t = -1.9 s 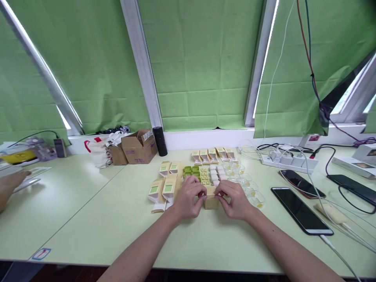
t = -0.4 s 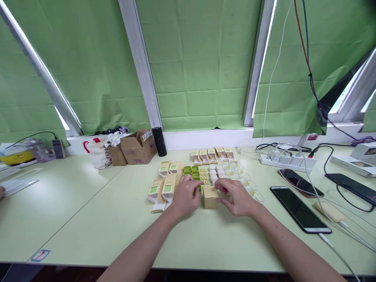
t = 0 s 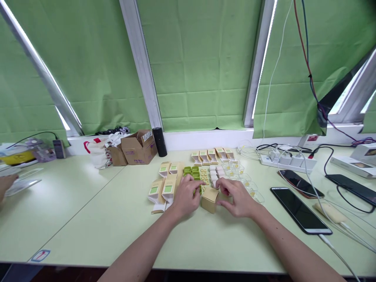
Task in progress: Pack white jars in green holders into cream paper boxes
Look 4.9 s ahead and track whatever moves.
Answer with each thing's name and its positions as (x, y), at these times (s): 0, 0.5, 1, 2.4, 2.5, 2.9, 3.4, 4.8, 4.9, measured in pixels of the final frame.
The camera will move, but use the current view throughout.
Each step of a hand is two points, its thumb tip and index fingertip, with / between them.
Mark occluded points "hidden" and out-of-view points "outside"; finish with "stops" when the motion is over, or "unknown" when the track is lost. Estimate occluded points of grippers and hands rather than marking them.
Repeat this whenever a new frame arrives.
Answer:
cream paper box: (210, 199) (211, 198) (212, 197) hidden hidden hidden (184, 154) stops
left hand: (197, 190)/(206, 188) (197, 193)/(203, 195) (202, 191)/(206, 186) (185, 157)/(186, 150) (187, 157)/(186, 151) (185, 159)/(187, 153) (191, 163)/(190, 159) (189, 187)/(189, 190) (189, 190)/(188, 193)
right hand: (220, 201)/(218, 191) (225, 194)/(219, 186) (227, 185)/(223, 181) (223, 186)/(219, 182) (223, 186)/(218, 182) (222, 187)/(217, 183) (221, 190)/(215, 186) (212, 202)/(211, 206) (213, 201)/(211, 204)

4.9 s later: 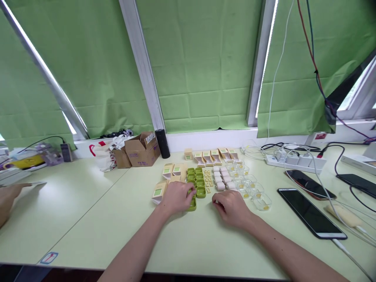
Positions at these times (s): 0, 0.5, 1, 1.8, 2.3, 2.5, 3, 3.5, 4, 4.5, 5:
green square holder: (192, 204) (192, 204) (193, 203) (211, 184) (219, 182) (218, 183) (216, 183) (217, 181) (217, 181) (217, 181) (212, 181)
left hand: (193, 191)/(192, 194) (190, 202)/(188, 202) (189, 210)/(188, 212) (205, 190)/(204, 194) (212, 189)/(211, 176) (213, 190)/(214, 177) (213, 189)/(213, 177) (210, 184)/(212, 179) (212, 184)/(212, 181) (211, 187)/(208, 173) (209, 187)/(212, 172)
right hand: (218, 203)/(216, 206) (219, 205)/(217, 208) (214, 215)/(214, 216) (217, 196)/(216, 181) (221, 188)/(219, 176) (221, 189)/(220, 176) (221, 188)/(220, 177) (223, 184)/(221, 176) (221, 188)/(221, 177) (220, 188)/(219, 177) (218, 191)/(216, 179)

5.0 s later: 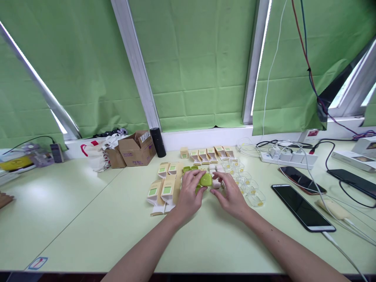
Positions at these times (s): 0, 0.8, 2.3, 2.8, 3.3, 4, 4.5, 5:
green square holder: (206, 180) (200, 173) (205, 179) (207, 180) (209, 183) stops
small yellow adhesive frame: hidden (205, 188) (219, 176) (218, 180) (215, 182) (212, 186) hidden hidden
left hand: (204, 185)/(206, 171) (204, 180)/(199, 166) (207, 181)/(206, 172) (207, 183)/(208, 174) (209, 186)/(211, 175) (212, 191)/(215, 180) (214, 193)/(217, 182) (210, 189)/(213, 179)
right hand: (213, 189)/(211, 177) (207, 199)/(206, 200) (221, 173)/(220, 177) (218, 179)/(217, 178) (217, 183)/(214, 181) (216, 186)/(212, 187) (215, 187)/(212, 190) (217, 190)/(211, 187)

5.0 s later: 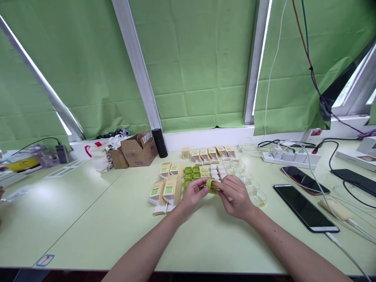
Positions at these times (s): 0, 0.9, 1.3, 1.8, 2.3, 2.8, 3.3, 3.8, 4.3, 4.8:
left hand: (211, 188)/(214, 179) (211, 183)/(208, 185) (210, 182)/(208, 186) (210, 182)/(207, 186) (209, 181)/(206, 185) (207, 181)/(205, 185) (202, 180)/(201, 177) (210, 190)/(210, 177) stops
right hand: (218, 189)/(212, 186) (216, 190)/(211, 179) (215, 190)/(211, 178) (215, 190)/(211, 178) (216, 190)/(212, 178) (216, 190)/(212, 177) (220, 187)/(213, 173) (217, 189)/(212, 184) stops

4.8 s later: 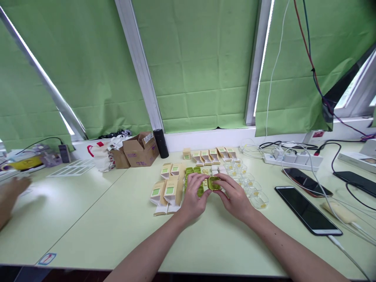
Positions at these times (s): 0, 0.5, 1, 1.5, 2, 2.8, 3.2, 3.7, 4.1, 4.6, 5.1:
green square holder: (214, 184) (214, 183) (216, 178) (215, 187) (204, 178) (200, 176) (199, 176) (200, 177) (203, 179) stops
small yellow adhesive frame: (214, 185) (214, 184) (216, 179) hidden hidden (200, 177) (199, 177) (200, 178) (203, 180) (204, 180) hidden
small white jar: hidden hidden hidden hidden (230, 188) (229, 190) (230, 190) (223, 176) (219, 178) stops
left hand: (210, 189)/(210, 178) (211, 189)/(211, 178) (209, 190)/(209, 175) (210, 191)/(218, 180) (208, 184)/(203, 172) (203, 183)/(197, 170) (203, 184)/(196, 171) (204, 184)/(197, 172) (207, 186)/(200, 173) (208, 187)/(201, 174) (208, 187)/(203, 174)
right hand: (218, 189)/(212, 184) (218, 189)/(211, 185) (220, 184)/(218, 180) (218, 181)/(218, 188) (228, 179)/(225, 177) (239, 192)/(232, 188) (238, 191)/(232, 187) (224, 177)/(223, 174) (222, 180)/(220, 178) (222, 185)/(222, 176) (219, 183)/(217, 176)

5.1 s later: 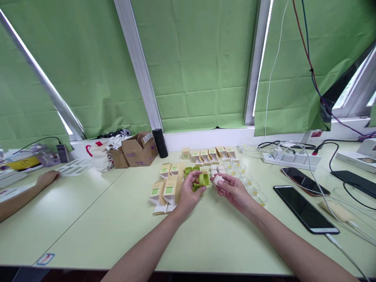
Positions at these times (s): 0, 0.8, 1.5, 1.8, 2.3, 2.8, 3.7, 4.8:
green square holder: (204, 179) (207, 183) (210, 185) (211, 185) (211, 181) (207, 178) (208, 183) (207, 184)
small white jar: (219, 180) (215, 183) (215, 185) (215, 184) (216, 181) (211, 182) (213, 186) (211, 186)
left hand: (207, 186)/(202, 173) (208, 191)/(208, 177) (211, 193)/(209, 179) (212, 193)/(209, 180) (211, 188)/(210, 173) (209, 186)/(207, 171) (212, 185)/(213, 176) (216, 186)/(214, 177)
right hand: (218, 182)/(216, 176) (215, 185)/(215, 181) (214, 184)/(213, 183) (215, 183)/(211, 178) (216, 180)/(214, 177) (213, 187)/(213, 182) (214, 190)/(208, 182) (215, 191)/(208, 181)

